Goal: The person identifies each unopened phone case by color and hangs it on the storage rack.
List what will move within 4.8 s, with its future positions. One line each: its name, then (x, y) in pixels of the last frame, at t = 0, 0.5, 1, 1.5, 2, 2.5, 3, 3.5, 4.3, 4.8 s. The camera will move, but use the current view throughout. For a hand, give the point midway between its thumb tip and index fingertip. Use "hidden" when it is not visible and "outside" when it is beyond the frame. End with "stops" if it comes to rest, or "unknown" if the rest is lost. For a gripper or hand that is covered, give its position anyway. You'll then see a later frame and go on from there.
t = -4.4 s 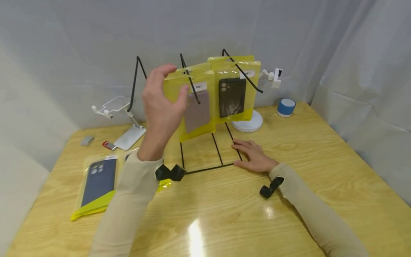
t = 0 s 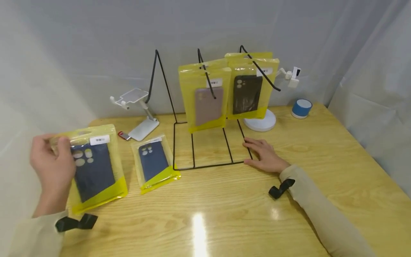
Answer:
navy phone case in yellow pouch: (94, 170) (114, 166) (140, 152) (150, 139) (160, 122) (162, 106) (167, 96) (165, 95) stops
left hand: (64, 138) (91, 128) (116, 114) (124, 103) (132, 94) (134, 80) (137, 72) (137, 76) (129, 119) (132, 137)

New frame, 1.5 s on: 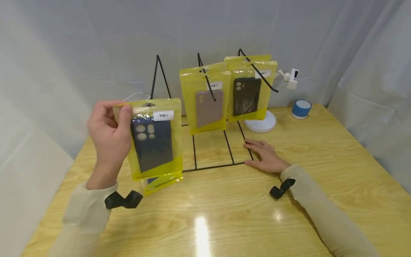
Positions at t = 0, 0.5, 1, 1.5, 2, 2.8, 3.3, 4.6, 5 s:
navy phone case in yellow pouch: (153, 140) (164, 123) (166, 108) (169, 98) (167, 98) stops
navy phone case in yellow pouch: (159, 181) (159, 181) (159, 181) (159, 181) (159, 181) (159, 181) (159, 181) (160, 159) (159, 158)
left hand: (128, 106) (135, 97) (137, 84) (139, 77) (139, 81) (132, 122) (135, 140) (138, 147) (132, 146)

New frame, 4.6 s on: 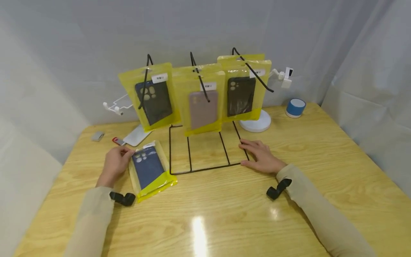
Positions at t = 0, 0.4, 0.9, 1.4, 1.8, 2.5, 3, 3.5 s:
navy phone case in yellow pouch: (148, 169) (144, 167) (135, 163) (117, 158) (127, 157) (144, 143) (150, 127) hidden
left hand: (130, 151) (123, 149) (109, 138) (92, 130) (99, 122) (118, 106) (125, 95) unknown

